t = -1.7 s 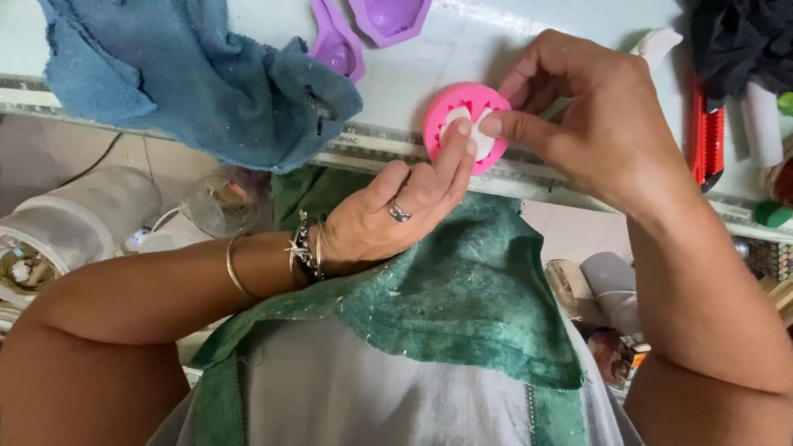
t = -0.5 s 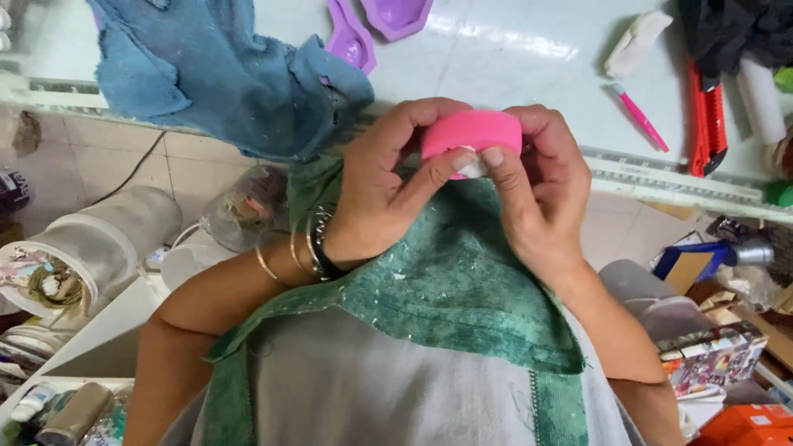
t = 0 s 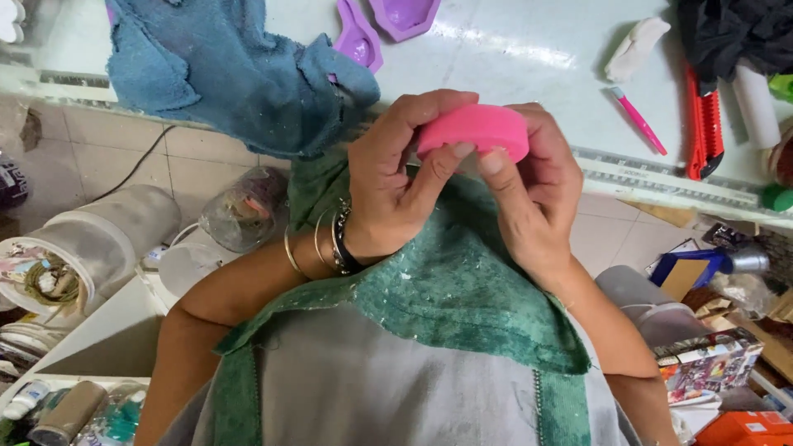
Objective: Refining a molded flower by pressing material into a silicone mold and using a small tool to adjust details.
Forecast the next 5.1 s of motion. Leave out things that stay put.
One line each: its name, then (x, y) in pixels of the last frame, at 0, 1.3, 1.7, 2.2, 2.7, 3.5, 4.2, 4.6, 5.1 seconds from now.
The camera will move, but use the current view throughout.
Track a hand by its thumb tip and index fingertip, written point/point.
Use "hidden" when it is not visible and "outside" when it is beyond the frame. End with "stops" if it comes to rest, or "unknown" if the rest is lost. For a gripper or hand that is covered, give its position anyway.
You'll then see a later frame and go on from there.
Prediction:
round pink silicone mold with white clay: (473, 134) (491, 153) (469, 106) (477, 126) (489, 107) (490, 129) (484, 125) (482, 141) (502, 137)
left hand: (460, 141)/(462, 99) (480, 163)/(479, 122) (466, 142)/(436, 59) (470, 154)/(457, 110) (478, 144)/(457, 93) (475, 146)/(472, 121) (459, 128)/(459, 109) (461, 137)/(459, 117) (482, 156)/(482, 108)
right hand: (494, 151)/(489, 124) (523, 154)/(513, 138) (489, 142)/(489, 131) (499, 146)/(502, 148) (509, 118)/(516, 90) (498, 121)/(498, 107) (516, 131)/(506, 105) (508, 146)/(510, 137) (542, 135)/(534, 129)

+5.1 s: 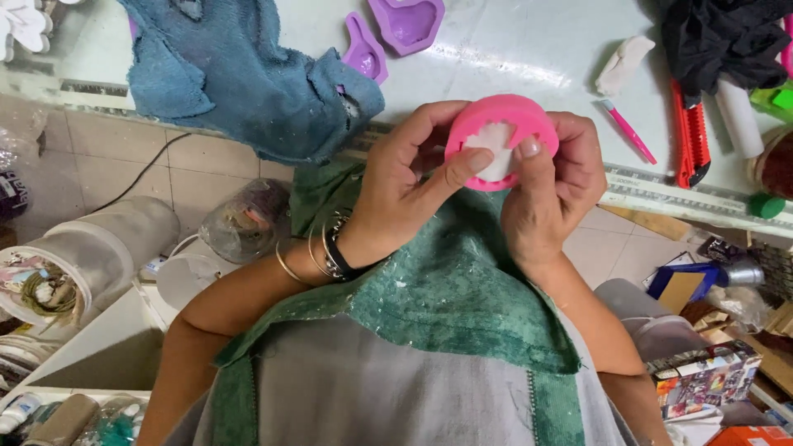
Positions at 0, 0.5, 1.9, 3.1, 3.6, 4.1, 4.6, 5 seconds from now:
round pink silicone mold with white clay: (501, 141) (475, 137) (489, 148) (498, 136) (501, 135) (499, 158) (499, 138) (512, 147)
left hand: (483, 158)/(482, 115) (461, 142)/(458, 108) (478, 142)/(488, 109) (490, 147)/(477, 107) (491, 144)/(485, 103) (488, 154)/(487, 118) (486, 137)/(479, 105) (502, 150)/(500, 107)
right hand: (538, 140)/(530, 136) (483, 154)/(494, 126) (488, 159)/(493, 141) (492, 179)/(534, 97) (506, 155)/(541, 100) (518, 147)/(515, 133) (512, 159)/(518, 118) (532, 146)/(533, 149)

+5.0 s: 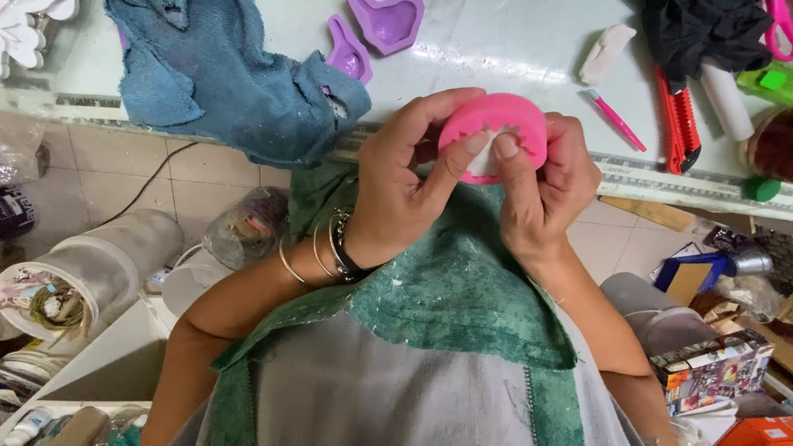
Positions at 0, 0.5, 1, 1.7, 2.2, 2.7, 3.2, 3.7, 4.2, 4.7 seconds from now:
round pink silicone mold with white clay: (492, 138) (468, 117) (484, 123) (511, 128) (514, 135) (503, 125) (505, 137) (498, 135) (497, 152) (489, 152)
left hand: (479, 140)/(476, 98) (445, 127)/(437, 91) (464, 134)/(455, 84) (481, 163)/(468, 95) (480, 169)/(471, 105) (466, 157)/(457, 89) (459, 159)/(459, 104) (457, 156)/(453, 103) (454, 142)/(468, 135) (444, 141)/(452, 112)
right hand: (512, 136)/(515, 139) (487, 147)/(492, 124) (487, 130)/(511, 84) (504, 136)/(520, 100) (497, 127)/(517, 111) (486, 132)/(501, 98) (485, 134)/(506, 111) (499, 131)/(502, 92) (472, 147)/(495, 115) (473, 148)/(495, 92)

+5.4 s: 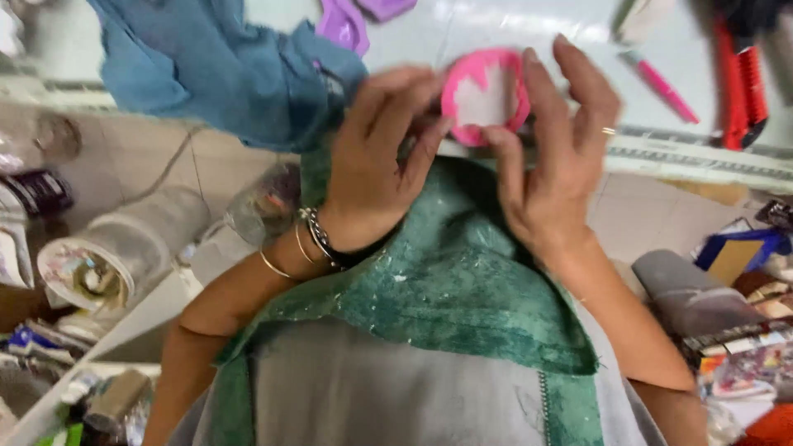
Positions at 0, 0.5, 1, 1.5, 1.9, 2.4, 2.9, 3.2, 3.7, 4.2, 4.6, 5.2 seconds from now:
round pink silicone mold with white clay: (486, 97) (482, 89) (483, 86) (485, 88) (484, 81) (486, 93) (482, 93) (482, 84) (479, 89) (479, 98) (462, 82) (474, 88)
left hand: (445, 120)/(440, 81) (472, 131)/(446, 69) (473, 129)/(447, 60) (473, 123)/(454, 59) (470, 119)/(453, 53) (467, 129)/(447, 64) (458, 132)/(444, 68) (462, 127)/(445, 64) (474, 151)/(437, 84) (499, 133)/(444, 56) (427, 92)/(468, 34) (458, 125)/outside
right hand: (495, 126)/(532, 59) (454, 186)/(461, 87) (442, 185)/(452, 68) (457, 191)/(464, 87) (459, 184)/(461, 66) (493, 203)/(458, 84) (498, 168)/(445, 65) (519, 166)/(462, 72) (506, 181)/(453, 83) (481, 115)/(532, 88) (496, 149)/(543, 132) (473, 212)/(524, 150)

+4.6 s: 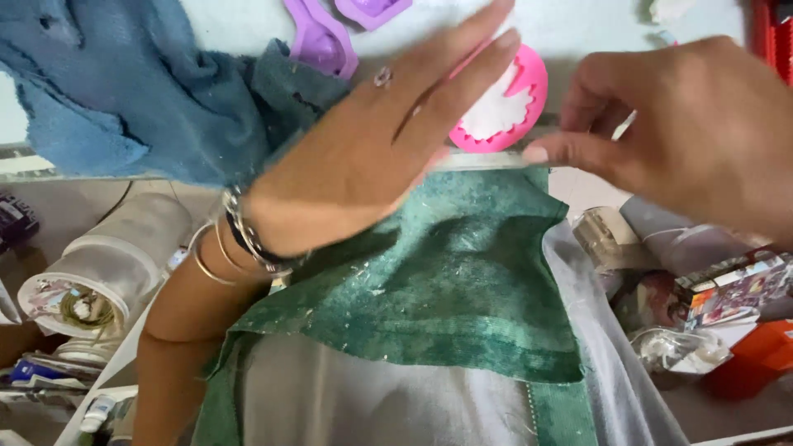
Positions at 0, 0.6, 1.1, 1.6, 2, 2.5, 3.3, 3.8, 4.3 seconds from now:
round pink silicone mold with white clay: (496, 99) (500, 92) (503, 93) (503, 92) (505, 91) (505, 89) (529, 85) (515, 89) (511, 92)
left hand: (445, 107)/(510, 44) (478, 132)/outside (476, 137)/outside (482, 141)/outside (480, 143)/(474, 1) (485, 142)/(426, 71) (492, 135)/(441, 69) (488, 133)/(453, 83) (488, 153)/(447, 118)
right hand: (528, 160)/(582, 131) (508, 235)/(563, 158) (543, 237)/(536, 138) (546, 201)/(539, 125) (552, 177)/(488, 102) (550, 169)/(485, 112) (578, 171)/(507, 102) (575, 165)/(493, 108) (579, 217)/(569, 150)

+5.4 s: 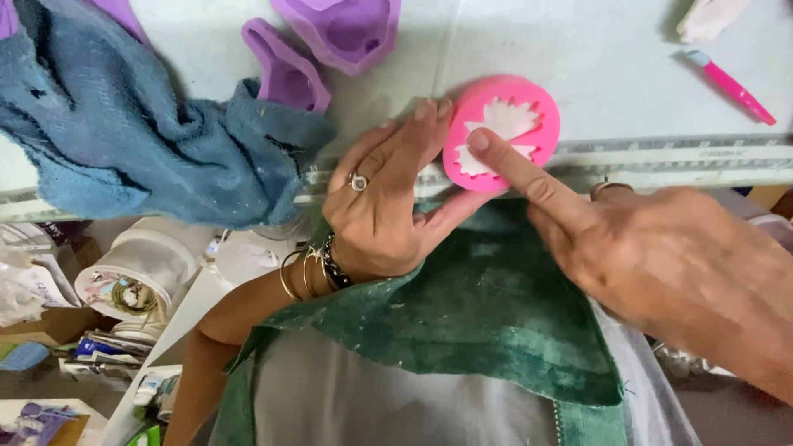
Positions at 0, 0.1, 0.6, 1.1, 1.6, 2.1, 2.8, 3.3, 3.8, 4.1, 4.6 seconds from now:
round pink silicone mold with white clay: (501, 134) (498, 137) (497, 143) (482, 170) (482, 155) (483, 154) (469, 182) (477, 180) stops
left hand: (513, 174)/(423, 121) (510, 175)/(420, 128) (527, 170)/(439, 112) (475, 188)/(472, 99) (504, 193)/(423, 94) (507, 199)/(430, 86) (425, 204)/(410, 150) (477, 194)/(431, 122) (484, 206)/(447, 118) (473, 227)/(432, 119) (480, 220)/(431, 115)
right hand: (606, 215)/(531, 201) (581, 225)/(542, 201) (581, 204)/(609, 212) (526, 204)/(576, 137) (487, 176)/(532, 118) (491, 149)/(514, 96) (489, 189)/(545, 185) (491, 142)/(542, 130) (485, 172)/(514, 112) (478, 175)/(503, 127) (474, 180)/(504, 108)

